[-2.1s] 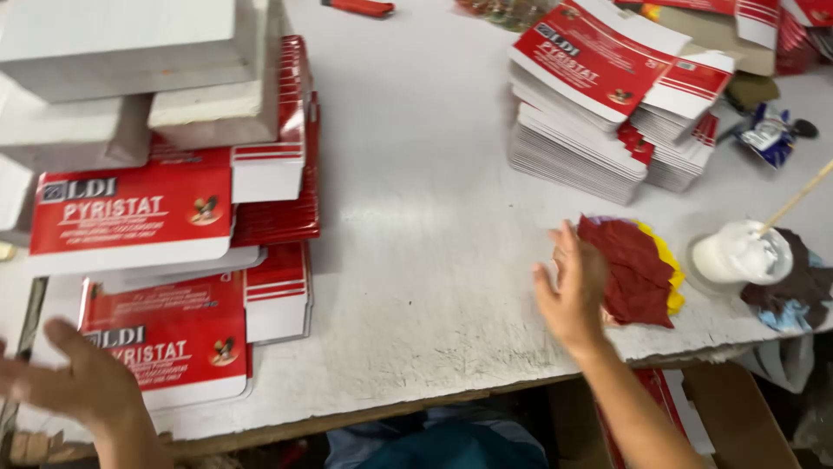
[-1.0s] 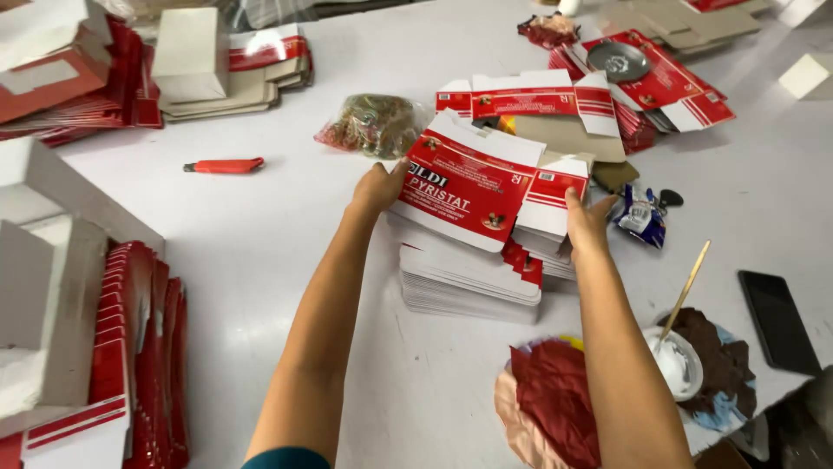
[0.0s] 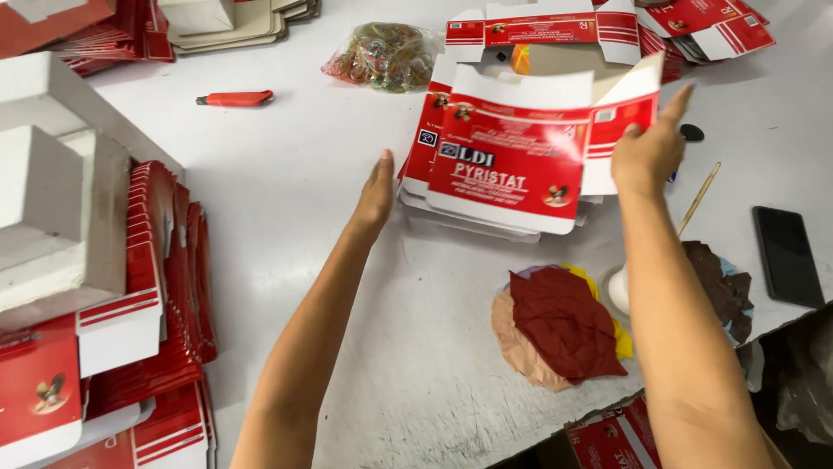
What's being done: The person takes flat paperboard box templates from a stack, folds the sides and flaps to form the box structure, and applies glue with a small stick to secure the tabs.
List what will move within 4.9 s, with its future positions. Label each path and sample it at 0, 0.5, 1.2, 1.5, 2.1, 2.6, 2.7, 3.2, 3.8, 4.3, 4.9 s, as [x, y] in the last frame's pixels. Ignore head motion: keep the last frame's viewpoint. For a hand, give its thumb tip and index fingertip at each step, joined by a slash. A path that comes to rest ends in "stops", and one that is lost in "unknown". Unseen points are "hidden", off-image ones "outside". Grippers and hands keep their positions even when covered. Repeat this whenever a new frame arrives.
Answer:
red and white Pyristat box template: [534, 150] [396, 443] outside outside outside [381, 461] [384, 464] outside [384, 465] stops
red, peach and yellow rag bundle: [560, 326] [560, 326] [560, 326] [560, 326] [588, 305] [693, 193] stops
thin wooden glue stick: [699, 199] [699, 199] [699, 199] [699, 199] [699, 199] [699, 199] [699, 199] [699, 199] [716, 253] [725, 262] [713, 235]
left hand: [390, 155]/[391, 159] outside/[252, 371] outside outside/[244, 427] [323, 464]/[278, 420] stops
right hand: [636, 129]/[701, 85] [574, 325]/[577, 265] [516, 440]/[472, 416] [466, 415]/[486, 329] [638, 327]/[703, 307] [718, 245]/outside [679, 298]/[796, 222] [632, 313]/[721, 269] [714, 239]/[708, 242] [710, 253]/[700, 252] [706, 218]/[707, 207]

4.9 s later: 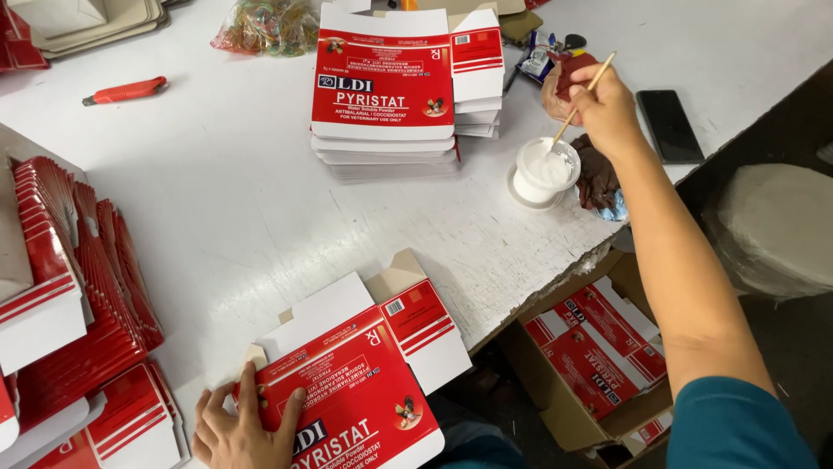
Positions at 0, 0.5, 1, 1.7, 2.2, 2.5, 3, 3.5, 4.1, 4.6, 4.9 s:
red and white Pyristat box template: [354, 380] [352, 373] [353, 376] [350, 380] [346, 388] [348, 389] [351, 394] [356, 382] [336, 400] [361, 427] [352, 423]
left hand: [296, 396]/[249, 373] [299, 394]/[249, 373] [298, 397]/[249, 375] [296, 395]/[244, 374] [292, 394]/[236, 373] [297, 391]/[241, 371] [308, 390]/[249, 373] [310, 385]/[250, 368] [264, 390]/[245, 375] [260, 401]/[257, 372] [248, 423]/[256, 417]
right hand: [570, 89]/[569, 80] [543, 195]/[558, 168] [526, 201]/[538, 170] [590, 178]/[575, 165] [420, 273]/[401, 263] [420, 269]/[395, 258] [288, 363]/[260, 356] [434, 262]/[411, 251] [375, 286]/[376, 231] [397, 301]/[384, 269] [390, 293]/[369, 270]

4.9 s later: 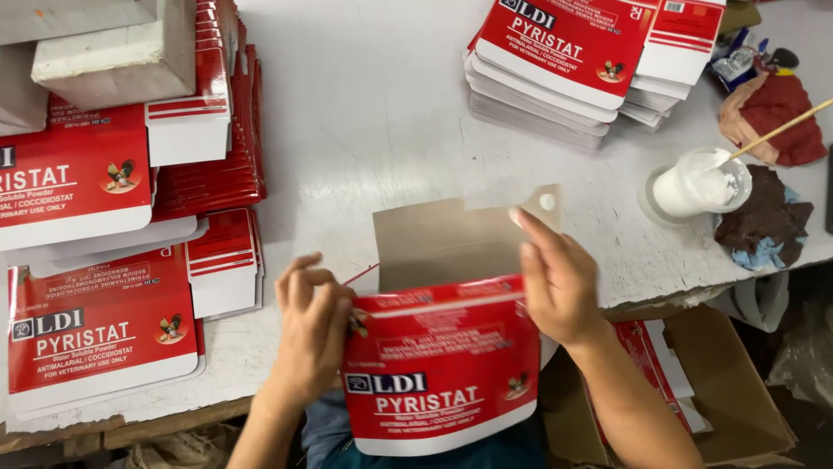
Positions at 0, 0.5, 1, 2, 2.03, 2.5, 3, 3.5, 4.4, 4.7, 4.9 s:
red and white Pyristat box template: [442, 345] [425, 333] [422, 336] [418, 324] [420, 327] hidden hidden hidden hidden hidden hidden
red and white Pyristat box template: [586, 31] [586, 31] [586, 31] [586, 31] [582, 29] [408, 314] [396, 332] [404, 344] [430, 327] stops
left hand: [347, 301]/[351, 300] [409, 300]/[348, 244] [378, 300]/[375, 273] [402, 313]/[424, 279] [403, 312]/[424, 279] [307, 260]/[345, 267] [284, 289]/[303, 285] [308, 279]/[315, 280] [393, 314]/[331, 270] stops
right hand: [525, 243]/[519, 212] [503, 247]/[547, 190] [529, 250]/[542, 198] [561, 116]/[572, 50] [564, 114]/[574, 50] [510, 305]/[524, 228] [524, 276]/[542, 197] [541, 253]/[510, 247] [491, 262]/[499, 215] [370, 290]/[345, 260] [381, 284]/[355, 253]

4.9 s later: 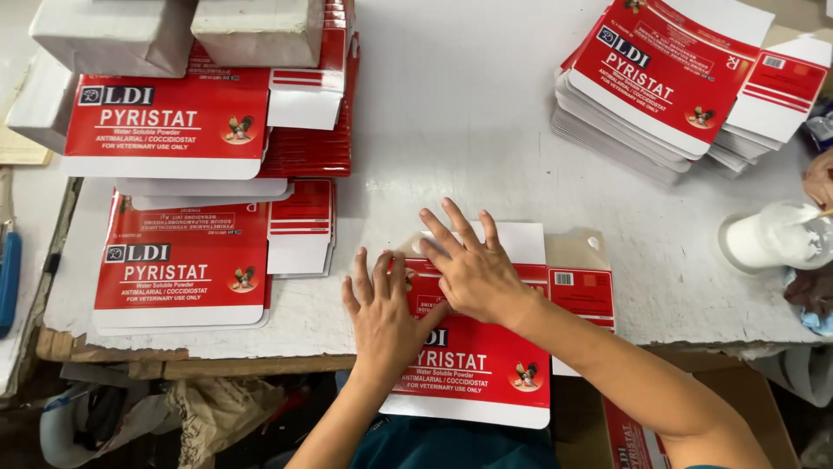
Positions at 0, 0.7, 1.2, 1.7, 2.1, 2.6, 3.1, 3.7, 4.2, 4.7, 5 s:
red and white Pyristat box template: [484, 328] [510, 337] [482, 325] [487, 319] [487, 330] [471, 307] [471, 310] hidden hidden hidden hidden
red and white Pyristat box template: [683, 68] [683, 68] [683, 68] [683, 68] [683, 68] [683, 68] [663, 81] [477, 303] [483, 324] [483, 315] [495, 317]
left hand: [446, 308]/[396, 257] [427, 264]/[429, 242] [456, 277]/[422, 231] [464, 296]/[409, 232] [447, 257]/[415, 248] [461, 283]/[459, 250] [475, 285]/[471, 254] [379, 256]/[393, 254] [394, 224]/[413, 235] [433, 279]/[402, 232] [454, 302]/[408, 239]
right hand: [444, 277]/[423, 243] [601, 251]/[643, 197] [529, 237]/[509, 200] [612, 259]/[667, 226] [592, 252]/[593, 211] [552, 245]/[575, 198] [646, 139]/[659, 90] [620, 252]/[673, 198] [617, 248]/[624, 213] [576, 269]/[615, 210] [703, 243]/[790, 210]

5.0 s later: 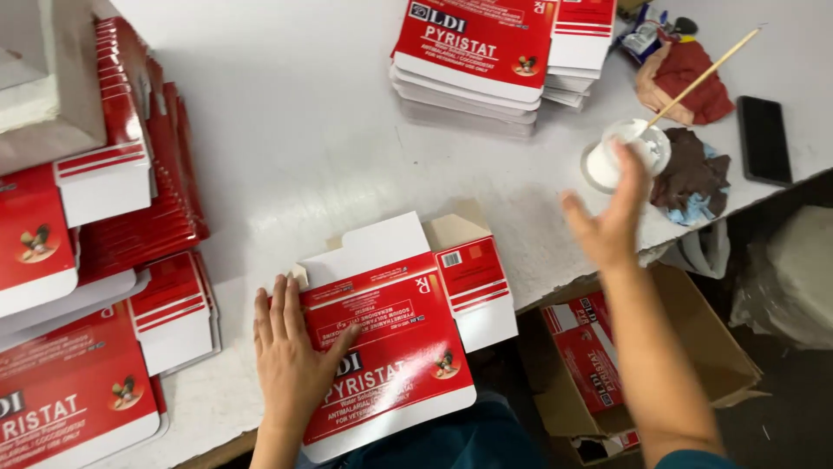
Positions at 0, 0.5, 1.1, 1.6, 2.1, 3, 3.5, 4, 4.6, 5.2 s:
red and white Pyristat box template: [397, 332] [400, 334] [395, 334] [387, 335] [377, 347] [370, 361] [368, 345] [378, 343] [378, 341] [371, 341]
red and white Pyristat box template: [495, 31] [495, 31] [495, 31] [495, 31] [495, 31] [495, 31] [495, 31] [495, 31] [495, 31] [445, 112]
left hand: [357, 329]/[289, 282] [359, 332]/[293, 286] [358, 335]/[282, 293] [359, 331]/[291, 292] [355, 334]/[282, 299] [294, 301]/[293, 281] [348, 309]/[290, 276] [352, 314]/[268, 272] [364, 303]/[289, 257] [331, 308]/[339, 278]
right hand: [566, 194]/[620, 144] [601, 180]/[631, 152] [629, 186]/[626, 170] [479, 250]/[471, 218] [339, 311]/[314, 279] [453, 239]/[464, 178] [397, 249]/[372, 218] [491, 218]/[512, 176] [437, 224]/[440, 169] [481, 179]/[459, 155]

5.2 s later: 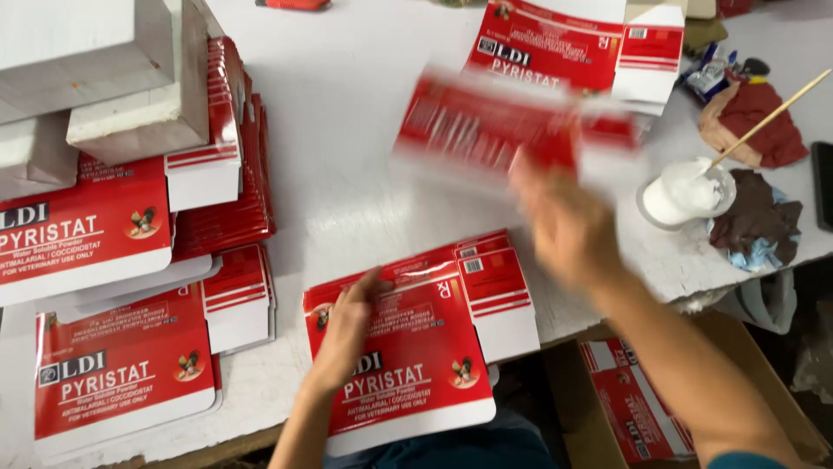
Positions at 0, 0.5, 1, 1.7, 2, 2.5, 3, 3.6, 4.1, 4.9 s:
red and white Pyristat box template: [414, 339] hidden hidden hidden hidden hidden hidden hidden hidden [411, 251]
red and white Pyristat box template: [508, 128] [394, 324] [427, 358] [411, 343] [422, 341] [426, 339] [424, 339] [428, 344] [414, 348] [421, 357]
left hand: [376, 305]/[386, 277] [289, 302]/[309, 296] [334, 284]/[340, 271] [330, 311]/[309, 283] [378, 332]/[326, 289] [387, 332]/[321, 295] [384, 333]/[323, 296] [339, 298]/[340, 274] [356, 301]/[330, 280] [379, 291]/[343, 273]
right hand: [535, 195]/[517, 169] [515, 263]/[545, 186] [530, 260]/[506, 220] [505, 273]/[519, 214] [498, 270]/[509, 217] [422, 301]/[407, 255] [388, 307]/[355, 277] [497, 249]/[539, 184] [437, 246]/[411, 217] [509, 242]/[500, 207]

